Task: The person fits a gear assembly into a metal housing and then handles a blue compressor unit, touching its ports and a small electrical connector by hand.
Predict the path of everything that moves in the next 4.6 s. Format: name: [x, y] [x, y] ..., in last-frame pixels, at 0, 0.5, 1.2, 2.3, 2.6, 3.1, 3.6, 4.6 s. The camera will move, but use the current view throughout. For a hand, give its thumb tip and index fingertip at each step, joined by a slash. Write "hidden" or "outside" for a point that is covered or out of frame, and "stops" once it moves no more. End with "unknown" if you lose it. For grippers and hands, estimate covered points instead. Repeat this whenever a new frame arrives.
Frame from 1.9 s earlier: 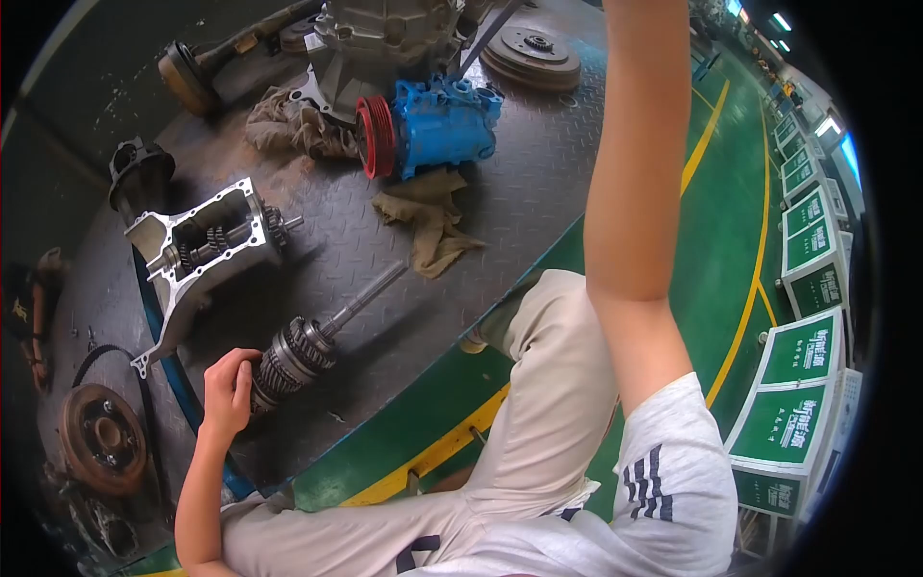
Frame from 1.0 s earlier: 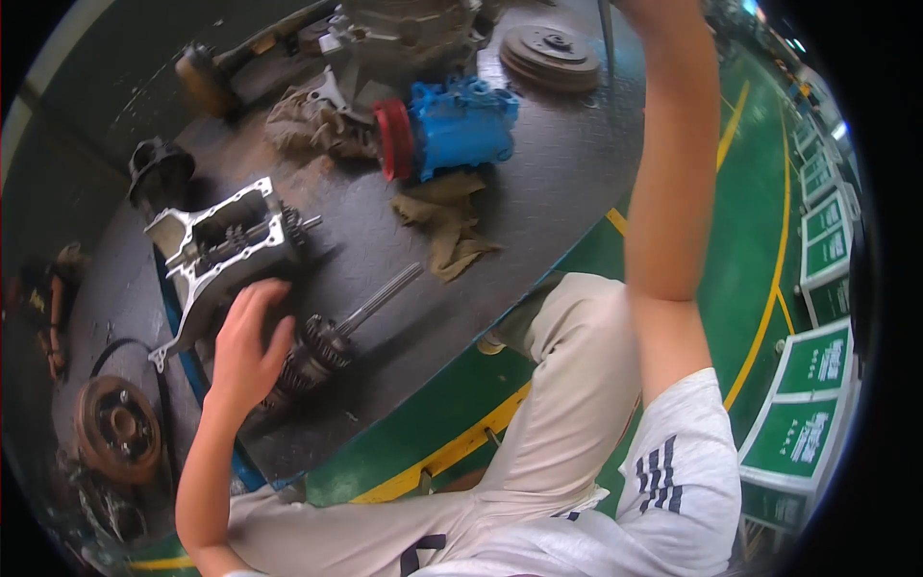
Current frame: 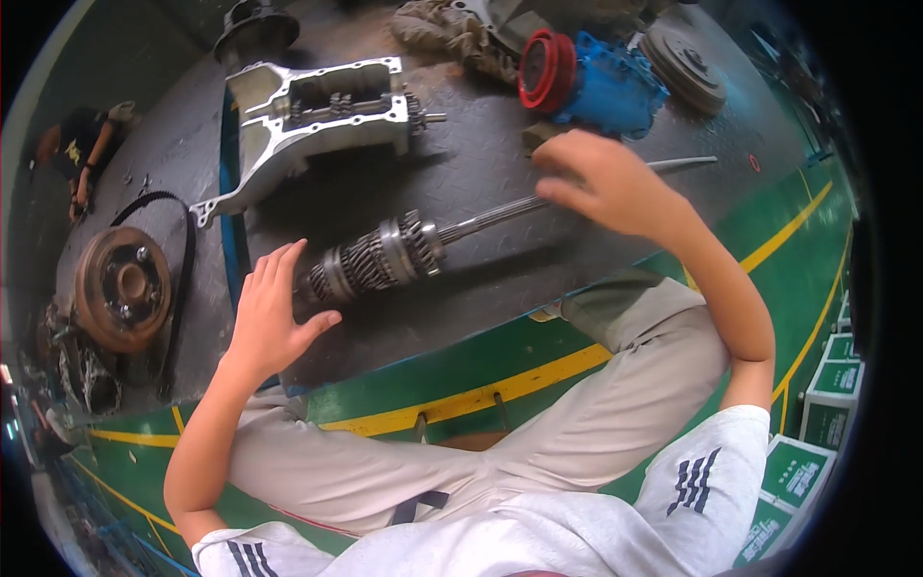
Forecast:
steel gear shaft assembly: [392, 254] [374, 265] [322, 80] [345, 93] [345, 91] [349, 93] [346, 99] [353, 95]
silver gearbox housing half: [317, 130] [317, 130] [317, 130] [317, 130] [317, 130] [317, 138] [309, 150] [322, 131]
left hand: [332, 314]/[301, 243] [333, 299]/[307, 276] [231, 48]/[231, 73] [256, 66]/[253, 72] [255, 105]/[256, 103] [251, 109]/[253, 105] [252, 119]/[249, 146] [295, 160]/[280, 103]
right hand: [554, 198]/[551, 166] [459, 260]/[470, 229] [403, 78]/[418, 60] [403, 74]/[415, 72] [473, 96]/[469, 77] [472, 98]/[476, 89] [464, 76]/[455, 68] [458, 99]/[444, 77]

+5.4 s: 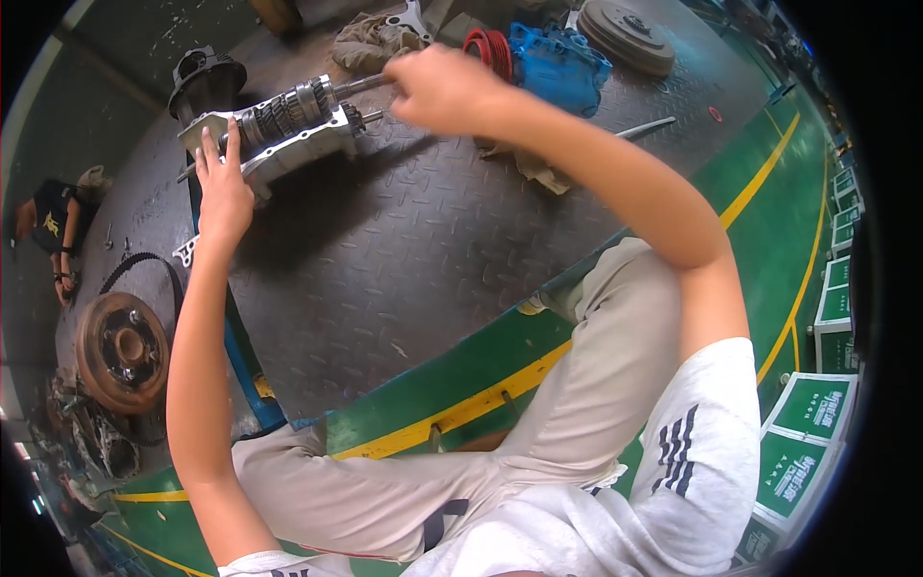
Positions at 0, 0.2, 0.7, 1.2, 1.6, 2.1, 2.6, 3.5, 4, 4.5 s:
blue compressor with red pulley: [545, 69] [545, 69] [535, 76] [525, 69] [415, 204] [373, 273] [370, 272] [362, 291] [364, 304] [368, 301]
silver gearbox housing half: [271, 150] [263, 170] stops
left hand: [236, 178]/[229, 118] [307, 140]/[288, 81] [481, 26]/[472, 51] [473, 45]/[442, 38] [298, 189]/[328, 183] [284, 296]/[286, 274] [285, 315]/[263, 258] [282, 327]/[251, 262] [271, 320]/[269, 276] [272, 305]/[283, 266]
right hand: [405, 101]/[408, 91] outside/[567, 12] [591, 43]/[573, 50] [580, 40]/[560, 39] [477, 125]/[451, 140] [445, 212]/[410, 200] [448, 188]/[415, 190] [441, 307]/[404, 203] [462, 323]/[384, 235] [462, 322]/[406, 274]

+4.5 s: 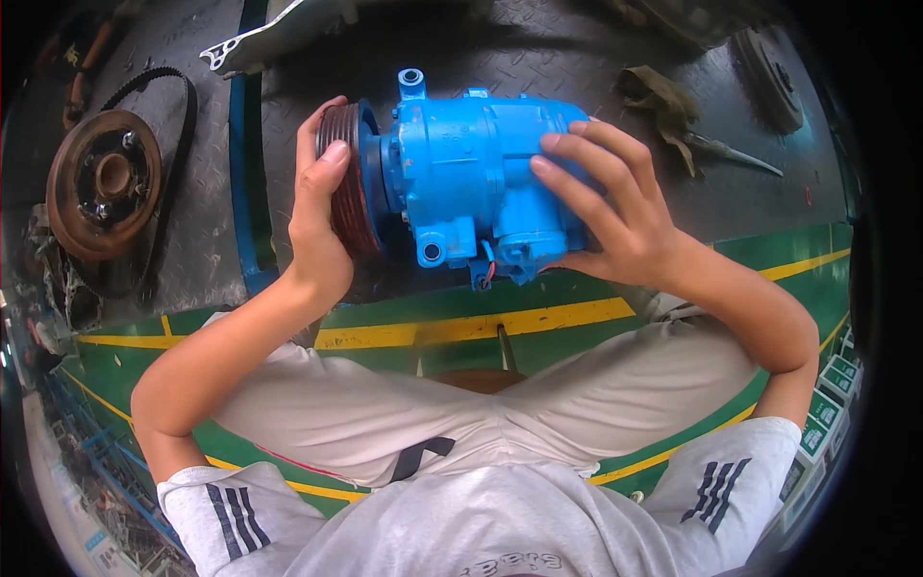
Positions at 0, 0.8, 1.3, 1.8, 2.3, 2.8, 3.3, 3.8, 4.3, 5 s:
blue compressor with red pulley: [459, 183] [458, 191] [466, 213] [467, 196] [476, 194] [484, 183] [486, 184] [478, 185] [480, 170] [461, 143]
left hand: [328, 144]/[352, 103] [375, 249]/[357, 140] [403, 313]/[379, 207] [405, 293]/[341, 137] [379, 274]/[332, 120] [360, 233]/[336, 75] [340, 231]/[339, 75] [336, 275]/[332, 77] [352, 239]/[334, 67] [342, 212]/[317, 64]
right hand: [552, 254]/[536, 172] [564, 183]/[535, 107] [585, 229]/[552, 148] [596, 152]/[562, 106] [618, 144]/[602, 113] [622, 207]/[626, 178] [633, 246]/[639, 230] [638, 271]/[628, 238] [610, 196]/[608, 172] [593, 69]/[568, 93]

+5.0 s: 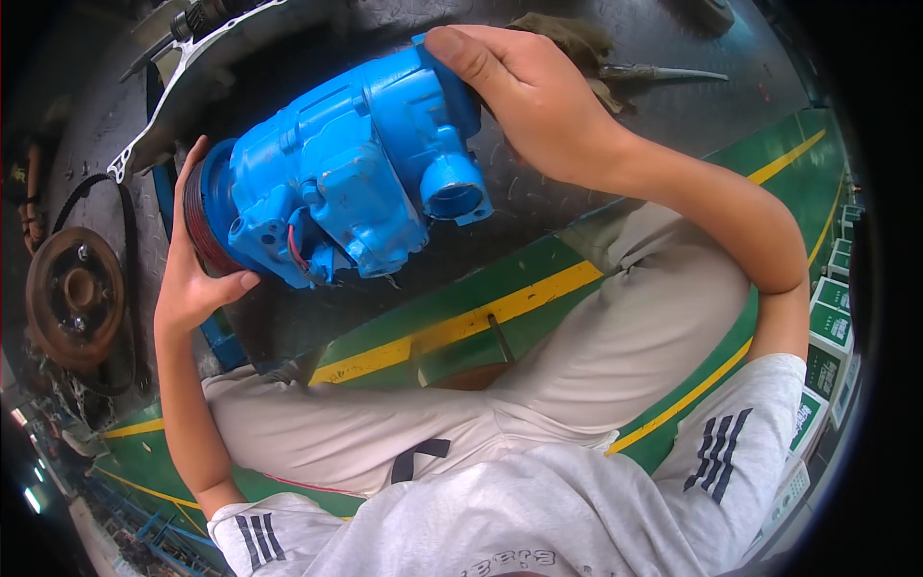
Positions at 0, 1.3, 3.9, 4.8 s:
blue compressor with red pulley: [339, 176] [360, 177] [411, 79] [362, 118]
left hand: [260, 276]/[205, 141] [282, 298]/[193, 144] [332, 175]/[263, 70] [285, 211]/[223, 96]
right hand: [426, 48]/[436, 78] [475, 44]/[492, 127] [523, 14]/[495, 21] [486, 11]/[446, 33]

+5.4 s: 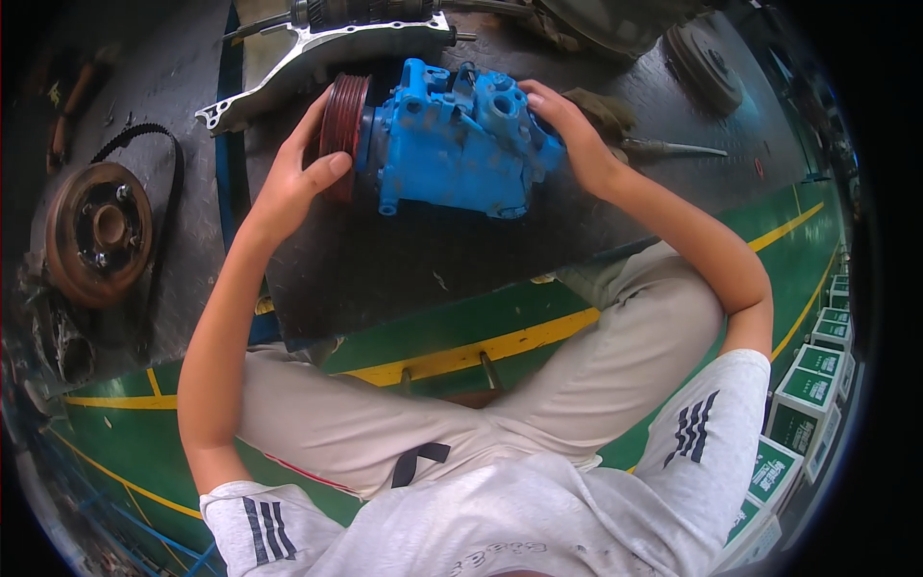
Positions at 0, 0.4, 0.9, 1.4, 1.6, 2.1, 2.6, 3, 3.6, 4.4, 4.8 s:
blue compressor with red pulley: [440, 144] [442, 142] [424, 162] [417, 185] [423, 196] [430, 227] [430, 235] [431, 233] [430, 175] [442, 149] [441, 151]
left hand: [347, 160]/[334, 91] [345, 164]/[336, 97] [338, 226]/[317, 116] [354, 268]/[305, 135] [362, 289]/[302, 142] [375, 322]/[303, 172] [376, 325]/[310, 186] [373, 316]/[309, 171] [324, 193]/[321, 140] [412, 198]/[464, 148] [414, 204]/[471, 155]
right hand: [531, 95]/[498, 98] [530, 80]/[483, 58] [483, 167]/[448, 92] [474, 199]/[447, 125] [484, 224]/[455, 150] [497, 282]/[455, 189] [509, 300]/[441, 177] [531, 294]/[447, 160] [501, 203]/[455, 105] [510, 162]/[460, 78] [497, 161]/[457, 75]

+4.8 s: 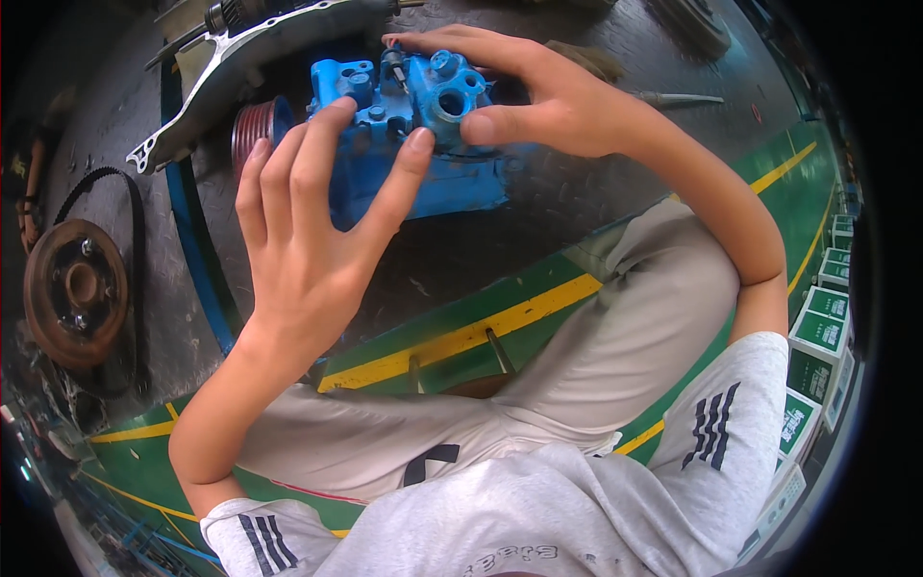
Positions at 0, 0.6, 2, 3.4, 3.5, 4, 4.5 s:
blue compressor with red pulley: [389, 144] [374, 150] [385, 131] [380, 116] [382, 118] [375, 185] [371, 200]
left hand: [373, 208]/[425, 144] [368, 220]/[419, 172] [340, 216]/[334, 108] [303, 186]/[265, 82] [307, 196]/[265, 91] [298, 267]/[251, 161] [283, 263]/[259, 166]
right hand: [459, 147]/[398, 47] [464, 198]/[401, 47] [467, 160]/[388, 9] [426, 47]/[427, 25] [429, 53]/[432, 35] [406, 111]/[430, 99] [401, 118]/[395, 61]

